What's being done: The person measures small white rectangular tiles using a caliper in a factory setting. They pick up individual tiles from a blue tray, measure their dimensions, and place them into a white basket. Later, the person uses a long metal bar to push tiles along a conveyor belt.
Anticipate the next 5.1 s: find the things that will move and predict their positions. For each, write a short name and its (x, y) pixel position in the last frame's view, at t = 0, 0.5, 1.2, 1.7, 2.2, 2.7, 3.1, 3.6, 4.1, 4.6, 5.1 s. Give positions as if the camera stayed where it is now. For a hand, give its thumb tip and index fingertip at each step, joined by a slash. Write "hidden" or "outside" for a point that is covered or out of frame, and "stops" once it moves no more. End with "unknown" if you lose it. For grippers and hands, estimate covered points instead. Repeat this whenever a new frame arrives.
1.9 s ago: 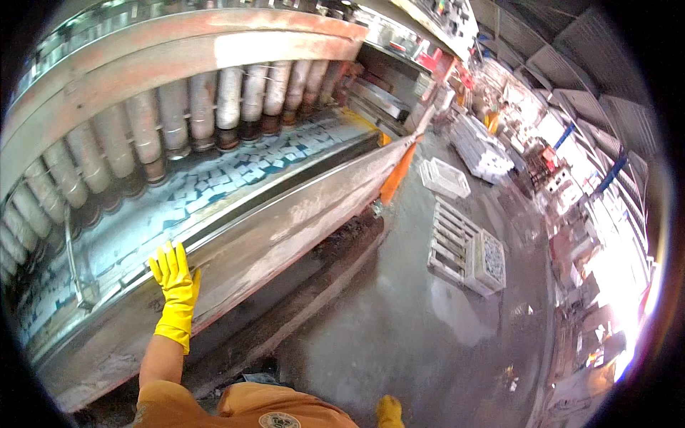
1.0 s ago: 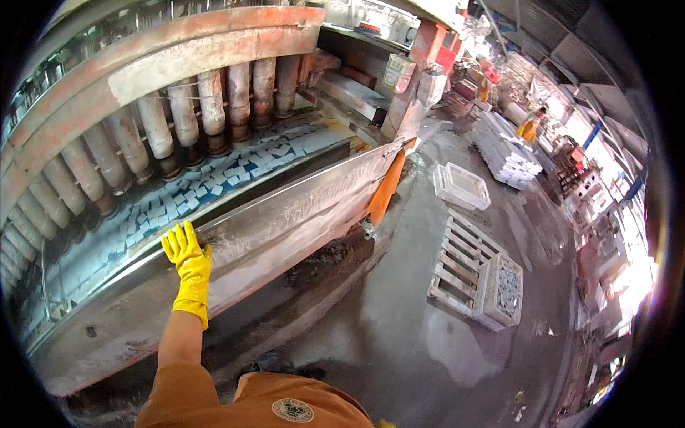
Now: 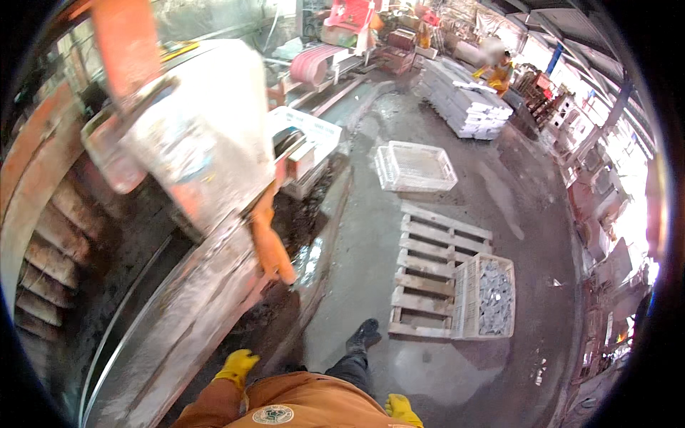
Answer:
dusty handheld electric air blower: hidden (161, 80) (161, 80) (161, 80) (161, 80) (161, 80) (161, 80) (164, 86) (269, 94) (330, 108) (328, 108)
left hand: (260, 358)/(252, 351) (331, 228)/(320, 217) (238, 133)/(220, 131) (214, 154)/(205, 161) (220, 153)/(207, 160) (225, 153)/(206, 161) (226, 151)/(209, 161) (224, 147)/(207, 156) (223, 149)/(207, 158) (219, 146)/(207, 155) (226, 151)/(213, 162)
right hand: (397, 389)/(395, 390) (449, 308)/(447, 311) (433, 242)/(434, 247) (315, 135)/(316, 127) (287, 131)/(275, 128) (289, 125)/(281, 127) (209, 85)/(204, 89) (164, 65)/(161, 73) (273, 76)/(274, 88) (332, 92)/(339, 98) (326, 93)/(336, 99)

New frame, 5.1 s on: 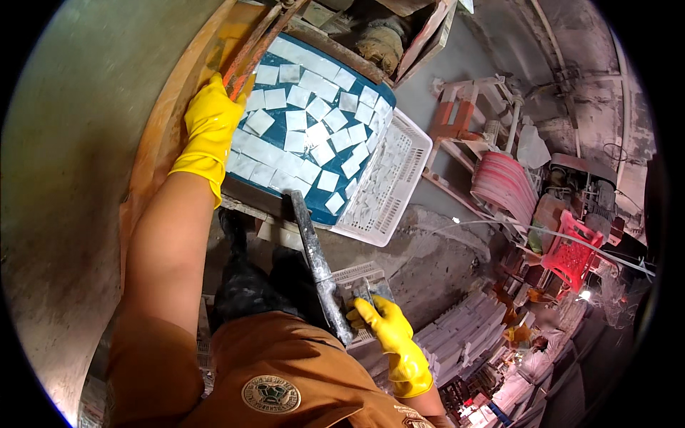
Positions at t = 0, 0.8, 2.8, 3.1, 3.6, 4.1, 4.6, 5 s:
dusty handheld electric air blower: (338, 291) (339, 304) (322, 310) (318, 307) (310, 305) (306, 299) (318, 303) (325, 299)
left hand: (243, 95)/(221, 78) (247, 90)/(220, 74) (246, 84)/(225, 77) (247, 85)/(224, 76) (247, 87)/(221, 72) (242, 88)/(219, 74) (230, 87)/(213, 76) (223, 85)/(209, 71)
right hand: (358, 302)/(355, 307) (359, 315)/(359, 318) (344, 326)/(343, 328) (340, 324)/(341, 324) (333, 321)/(336, 323) (326, 319)/(327, 322) (329, 312)/(321, 318) (337, 301)/(324, 312)

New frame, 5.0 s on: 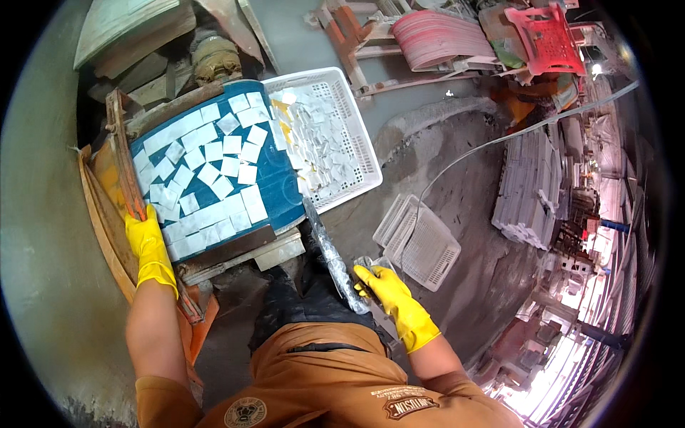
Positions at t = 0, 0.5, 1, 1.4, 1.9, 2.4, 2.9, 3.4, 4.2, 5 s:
dusty handheld electric air blower: (347, 274) (337, 241) (314, 178) outside (81, 6) stops
left hand: (149, 205)/(136, 206) (149, 210)/(135, 212) (156, 215)/(136, 218) (163, 213)/(142, 219) (164, 217)/(142, 221) (157, 217)/(135, 219) (153, 214)/(133, 220) (207, 230)/(195, 204) (222, 235)/(212, 199) (239, 233)/(222, 201)
right hand: (357, 268)/(360, 282) (349, 237)/(352, 252) (329, 195)/(339, 183) outside (120, 34)/(129, 26) (299, 203)/(309, 184) (271, 211)/(284, 191) (270, 211)/(285, 191) (267, 212)/(283, 191) (263, 215)/(283, 193)

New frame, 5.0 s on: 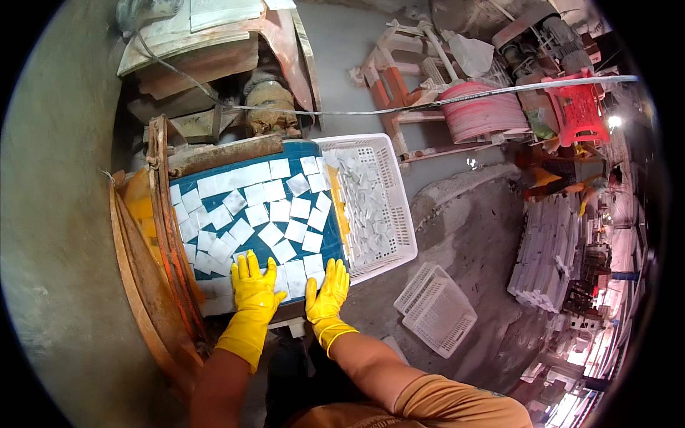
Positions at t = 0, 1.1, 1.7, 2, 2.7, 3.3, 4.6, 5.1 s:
small white tile: hidden hidden (295, 348) (289, 365) outside outside (321, 416) (324, 413)
left hand: (283, 295)/(270, 260) (268, 282)/(263, 273) (287, 346)/(279, 340) (309, 369)/(269, 347) outside/(234, 411) outside (340, 419)/(314, 392) (339, 413)/(322, 392)
right hand: (310, 280)/(333, 261) (304, 276)/(328, 253) (298, 335)/(304, 335) (284, 354)/(291, 354) unknown

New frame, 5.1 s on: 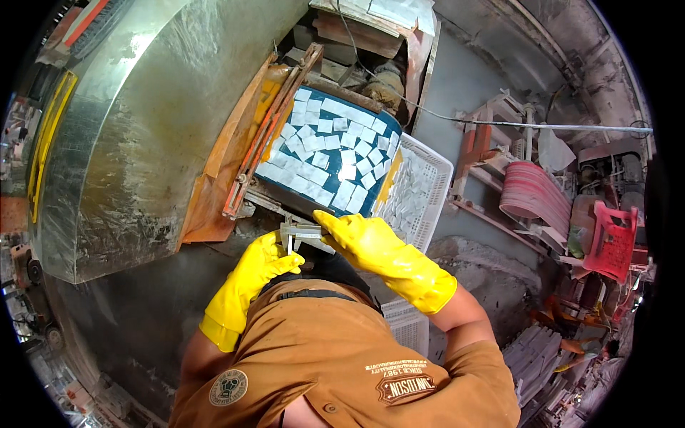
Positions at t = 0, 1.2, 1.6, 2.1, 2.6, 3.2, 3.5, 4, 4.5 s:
metal vernier caliper: (303, 231) (307, 238) (306, 241) (308, 244) (319, 251) stops
small white tile: (290, 245) (293, 250) (292, 253) (295, 255) (303, 259) stops
left hand: (297, 258)/(299, 238) (302, 262)/(303, 242) (299, 264)/(301, 245) (303, 266)/(305, 249) (309, 269)/(313, 257) stops
right hand: (328, 239)/(323, 214) (326, 248)/(324, 227) (323, 251)/(322, 230) (324, 255)/(323, 237) (333, 263)/(332, 247) (336, 259)/(335, 242) stops

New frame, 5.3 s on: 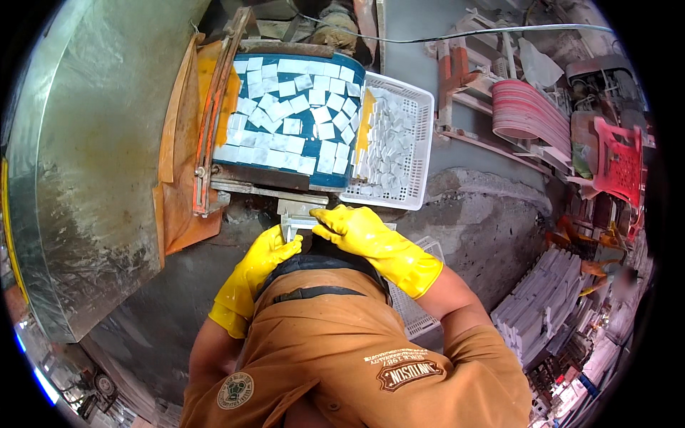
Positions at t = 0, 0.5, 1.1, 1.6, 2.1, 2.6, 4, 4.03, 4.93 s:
metal vernier caliper: (302, 224) (301, 222) (352, 193) (390, 241) (393, 253) (390, 257) (281, 199) (280, 201) (280, 207)
small white tile: (289, 235) (288, 234) (282, 215) hidden hidden hidden hidden hidden hidden
small white tile: hidden hidden hidden hidden (268, 144) (278, 148) (260, 231) (260, 232) (264, 217)
left hand: (298, 243)/(300, 225) (298, 242)/(301, 224) (294, 224)/(284, 211) (273, 168)/(272, 141) (272, 171)/(276, 144) (267, 158)/(275, 143) (253, 218)/(270, 211) (252, 219)/(269, 212) (271, 224)/(276, 207)
right hand: (318, 231)/(316, 212) (317, 230)/(315, 212) (361, 206)/(357, 201) (395, 252)/(392, 248) (396, 265)/(394, 259) (391, 268)/(389, 266) (297, 213)/(293, 188) (295, 214)/(292, 189) (294, 216)/(294, 194)

